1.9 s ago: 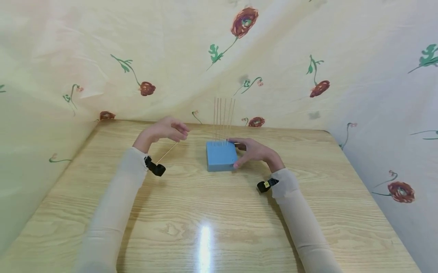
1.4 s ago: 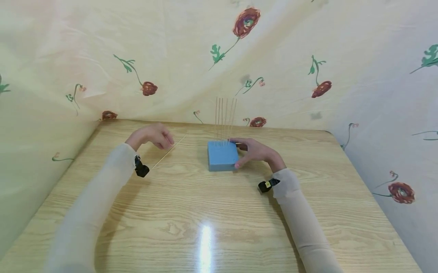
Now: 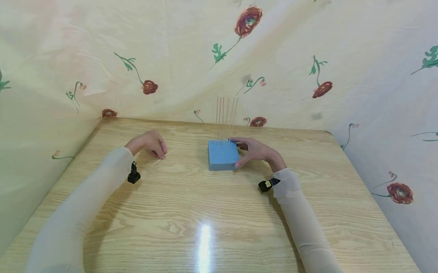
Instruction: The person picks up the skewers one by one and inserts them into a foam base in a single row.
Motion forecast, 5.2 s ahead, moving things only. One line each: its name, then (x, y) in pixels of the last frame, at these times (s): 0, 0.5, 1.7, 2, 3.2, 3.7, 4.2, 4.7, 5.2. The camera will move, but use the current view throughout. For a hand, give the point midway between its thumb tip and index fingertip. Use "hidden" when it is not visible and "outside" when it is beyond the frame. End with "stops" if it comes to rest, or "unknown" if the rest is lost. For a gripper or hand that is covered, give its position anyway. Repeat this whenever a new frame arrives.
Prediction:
thin wooden skewer: (169, 152) (170, 152) (171, 151) (172, 149) (180, 142) (184, 136) (192, 127) (199, 119) (206, 110)
left hand: (171, 156) (172, 156) (171, 155) (172, 154) (181, 148) (185, 144) (192, 139) (199, 134) (208, 129)

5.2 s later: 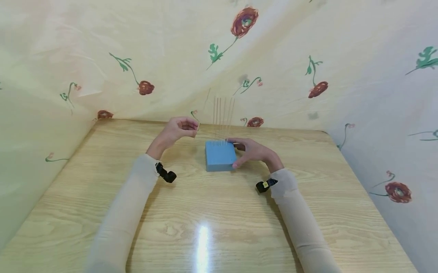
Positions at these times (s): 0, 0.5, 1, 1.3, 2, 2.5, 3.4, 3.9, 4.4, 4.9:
thin wooden skewer: (203, 111) (206, 109) (206, 112) (208, 113) (209, 115) (210, 117) stops
left hand: (205, 129) (211, 127) (213, 128) (215, 129) (217, 131) stops

